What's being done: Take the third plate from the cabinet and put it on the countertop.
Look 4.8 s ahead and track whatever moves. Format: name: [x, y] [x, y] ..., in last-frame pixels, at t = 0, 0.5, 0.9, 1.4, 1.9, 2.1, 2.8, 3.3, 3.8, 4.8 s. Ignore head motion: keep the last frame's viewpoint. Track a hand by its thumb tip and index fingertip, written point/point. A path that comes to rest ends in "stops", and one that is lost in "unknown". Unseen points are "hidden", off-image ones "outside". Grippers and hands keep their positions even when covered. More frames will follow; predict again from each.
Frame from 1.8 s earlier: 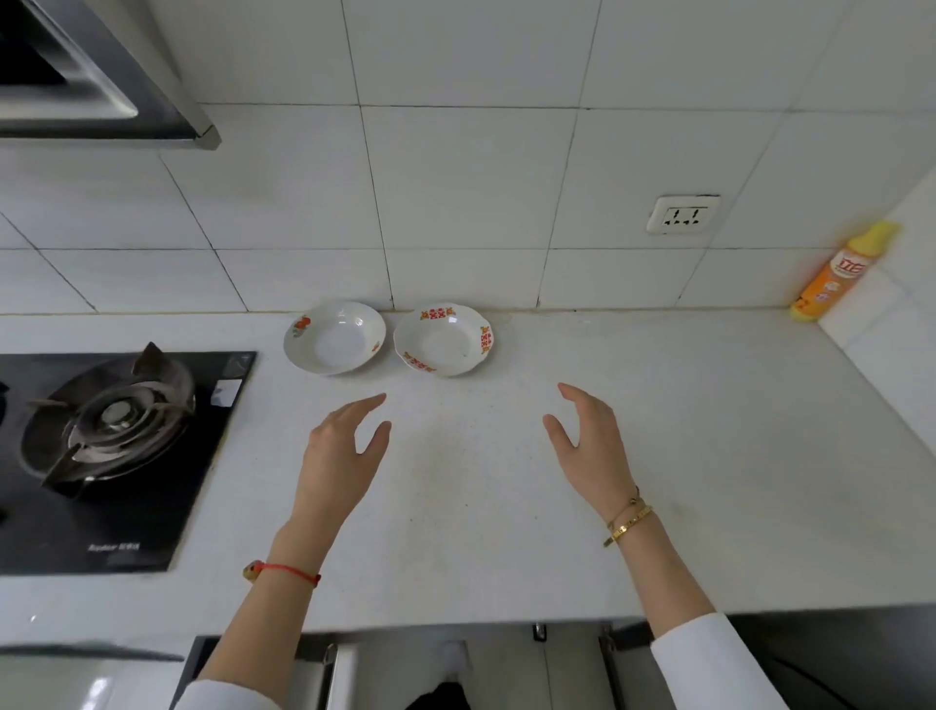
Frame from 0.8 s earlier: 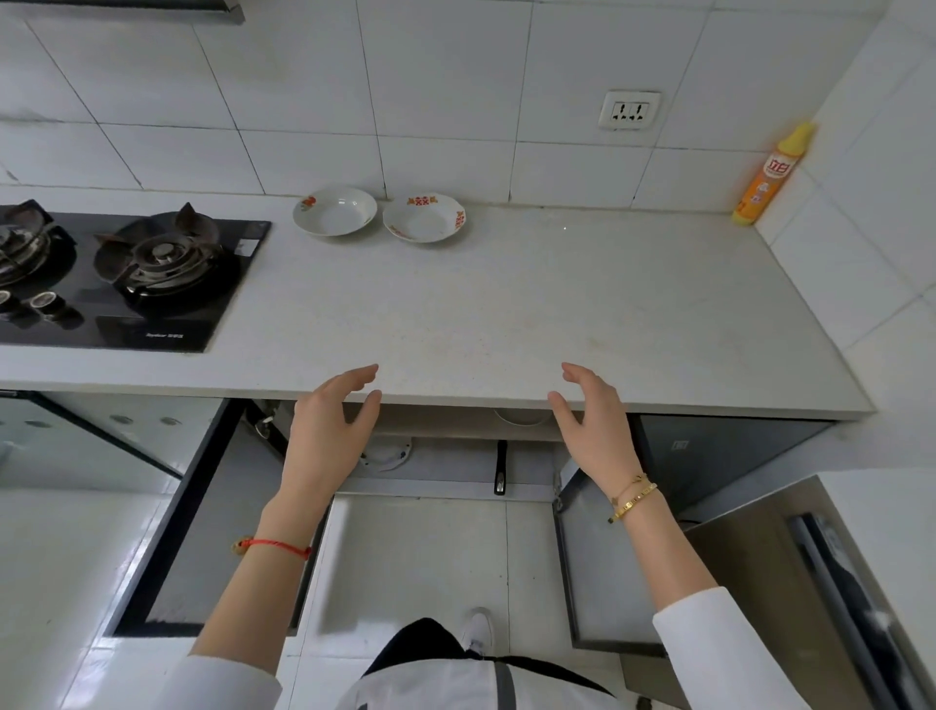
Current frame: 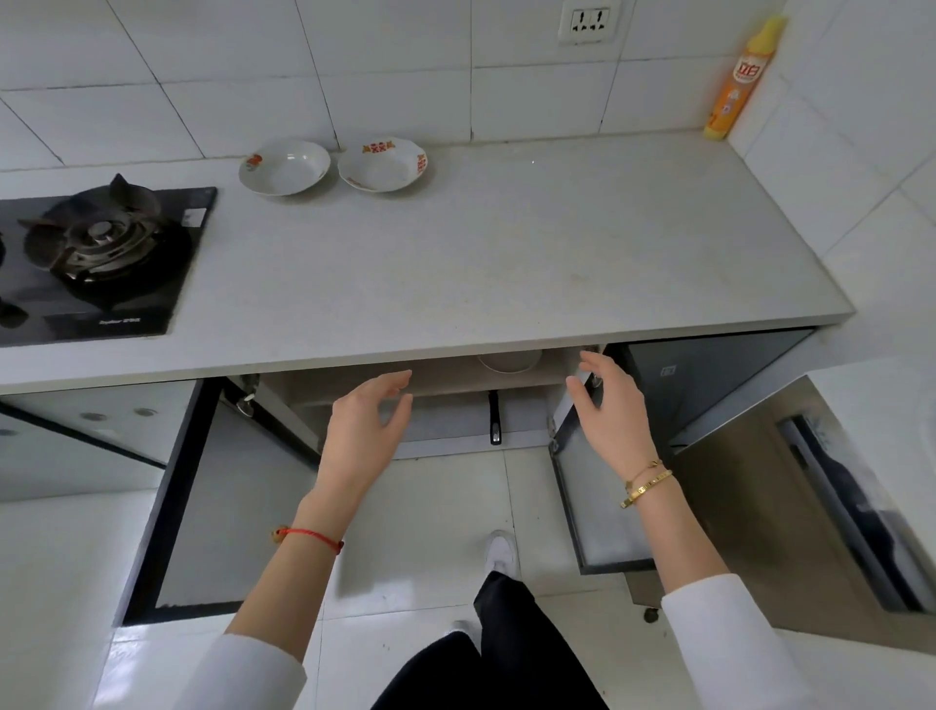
white plate with pink flowers: [510, 359] [510, 359] [510, 359] [510, 359] [505, 349] [505, 349] [473, 402] [446, 447] [426, 440] [373, 414]
left hand: [404, 398]/[409, 372] [443, 399]/[444, 384] [440, 406]/[442, 396] [458, 374]/[459, 362] [477, 349]/[467, 351] [477, 352]/[471, 355] [439, 408]/[446, 404] [413, 459]/[414, 447] [396, 459]/[393, 446] [309, 455]/[303, 430]
right hand: [571, 378]/[582, 351] [536, 394]/[542, 379] [523, 401]/[527, 387] [533, 367]/[539, 357] [532, 351]/[539, 349] [534, 352]/[537, 350] [509, 405]/[506, 399] [480, 446]/[479, 439] [461, 439]/[458, 431] [441, 412]/[437, 393]

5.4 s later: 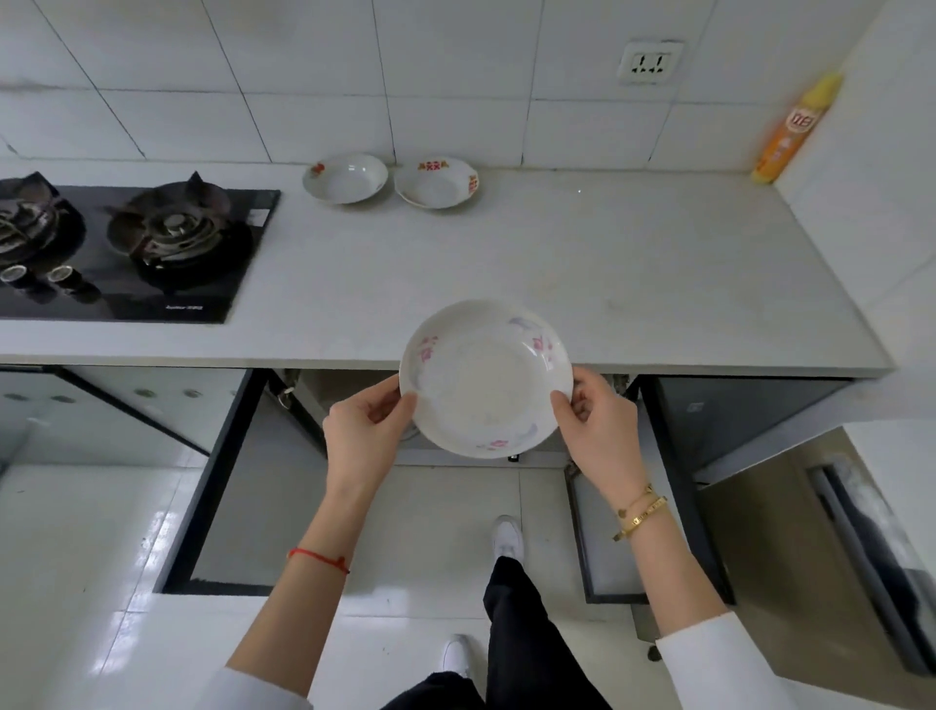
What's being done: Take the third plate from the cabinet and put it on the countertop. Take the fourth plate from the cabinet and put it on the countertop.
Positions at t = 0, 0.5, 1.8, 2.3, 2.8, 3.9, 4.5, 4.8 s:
white plate with pink flowers: [486, 378] [552, 258] [527, 182] stops
left hand: [413, 394]/[421, 373] [497, 268]/[506, 259] [494, 191]/[493, 187] [494, 193]/[496, 186] [488, 165]/[483, 153] [375, 222]/[367, 192] [231, 376]/[230, 335] [237, 405]/[239, 364]
right hand: [556, 393]/[555, 383] [609, 274]/[607, 265] [564, 185]/[563, 187] [557, 189]/[559, 189] [559, 161]/[564, 147] [495, 192]/[494, 164] [400, 331]/[402, 293] [408, 357]/[409, 322]

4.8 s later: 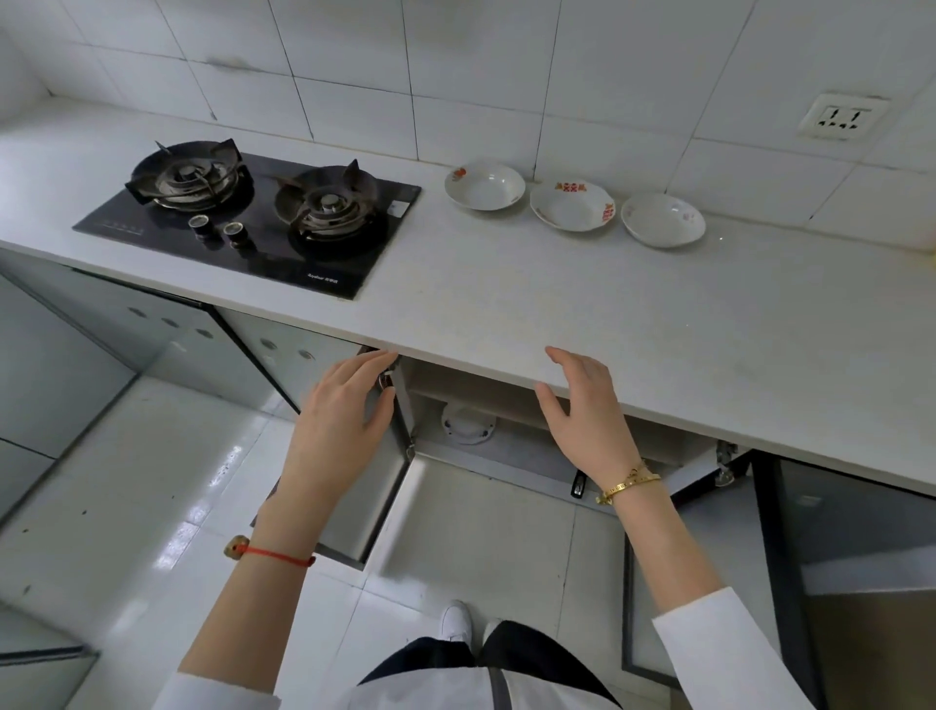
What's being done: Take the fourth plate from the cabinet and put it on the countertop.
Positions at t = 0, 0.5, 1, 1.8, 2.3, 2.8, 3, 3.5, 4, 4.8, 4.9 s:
scalloped white plate with blue flowers: [468, 420] [468, 420] [468, 420] [468, 420] [468, 420] [464, 421] [461, 427] [444, 444] [436, 449] [430, 427] [427, 425]
left hand: [385, 389]/[393, 352] [405, 411]/[409, 379] [418, 420]/[420, 402] [431, 437]/[431, 426] [436, 427]/[434, 419] [442, 431]/[443, 424] [439, 437]/[440, 430] [422, 457]/[421, 443] [413, 466]/[406, 449] [408, 448]/[401, 429] [405, 449]/[397, 428]
right hand: [543, 382]/[549, 347] [539, 392]/[540, 365] [504, 417]/[503, 401] [489, 440]/[488, 431] [489, 421]/[494, 416] [489, 425]/[490, 421] [486, 432]/[487, 429] [470, 447]/[470, 442] [465, 447]/[463, 440] [463, 428]/[459, 418] [462, 431]/[459, 420]

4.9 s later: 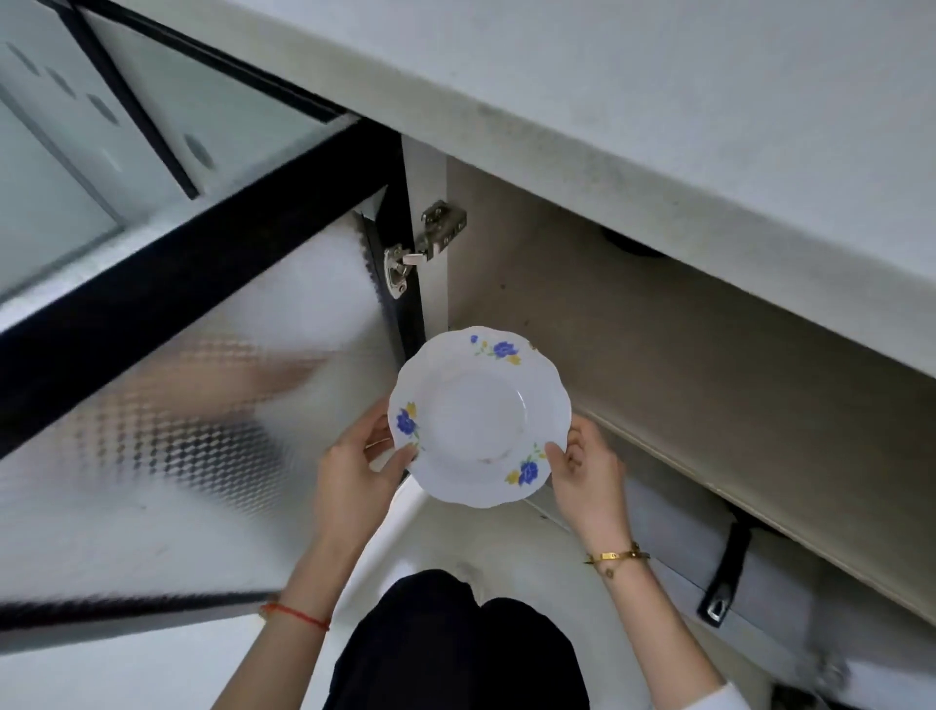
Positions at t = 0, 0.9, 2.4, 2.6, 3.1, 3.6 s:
scalloped white plate with blue flowers: [480, 416] hidden hidden hidden outside outside

